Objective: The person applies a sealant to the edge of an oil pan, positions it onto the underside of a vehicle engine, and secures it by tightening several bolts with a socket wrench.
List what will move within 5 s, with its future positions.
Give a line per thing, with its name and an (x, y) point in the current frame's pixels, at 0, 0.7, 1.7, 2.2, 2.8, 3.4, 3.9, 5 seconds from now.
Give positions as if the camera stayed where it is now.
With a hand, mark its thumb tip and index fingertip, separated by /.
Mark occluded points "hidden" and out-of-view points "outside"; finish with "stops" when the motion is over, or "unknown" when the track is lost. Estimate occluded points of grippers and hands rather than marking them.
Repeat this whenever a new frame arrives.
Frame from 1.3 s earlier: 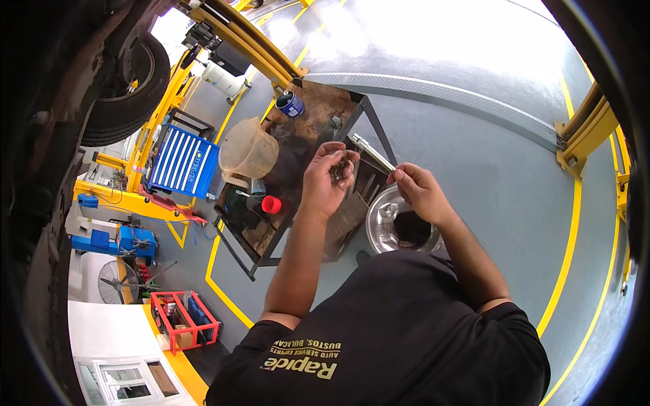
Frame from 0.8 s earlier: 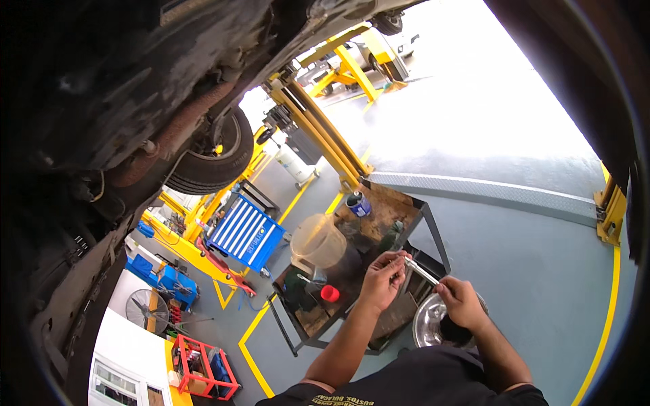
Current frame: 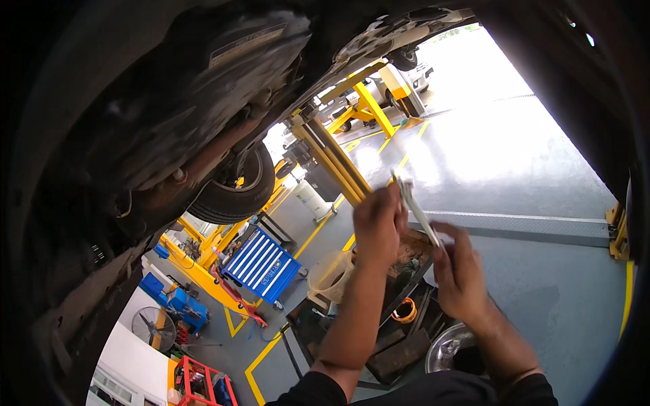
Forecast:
chrome socket wrench: (418, 213) (332, 56) (366, 61) (332, 75) (358, 64) (368, 58) (371, 63) hidden
left hand: (391, 187)/(405, 188) (282, 6)/(333, 17) outside (293, 31)/(294, 14) (286, 4)/(319, 8) outside outside/(340, 5) unknown
right hand: (439, 252)/(436, 228) (359, 113)/(357, 71) (367, 107)/(388, 85) (334, 104)/(355, 94) (397, 87)/(373, 101) (372, 86)/(378, 84) (386, 108)/(402, 112) (365, 73)/(327, 114)

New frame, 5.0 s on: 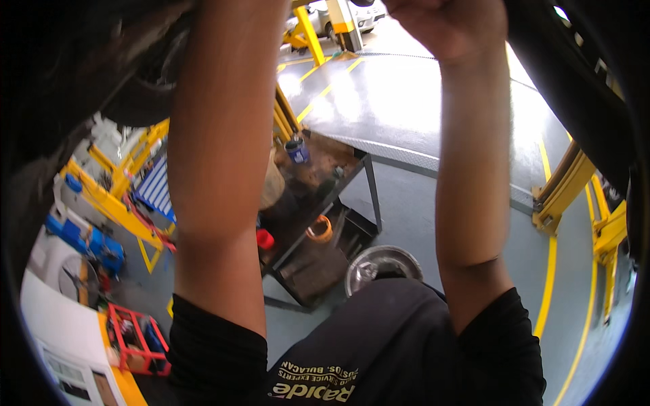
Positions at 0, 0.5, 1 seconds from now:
chrome socket wrench: hidden (438, 44) (310, 308)
right hand: outside outside (343, 185)/(334, 176)

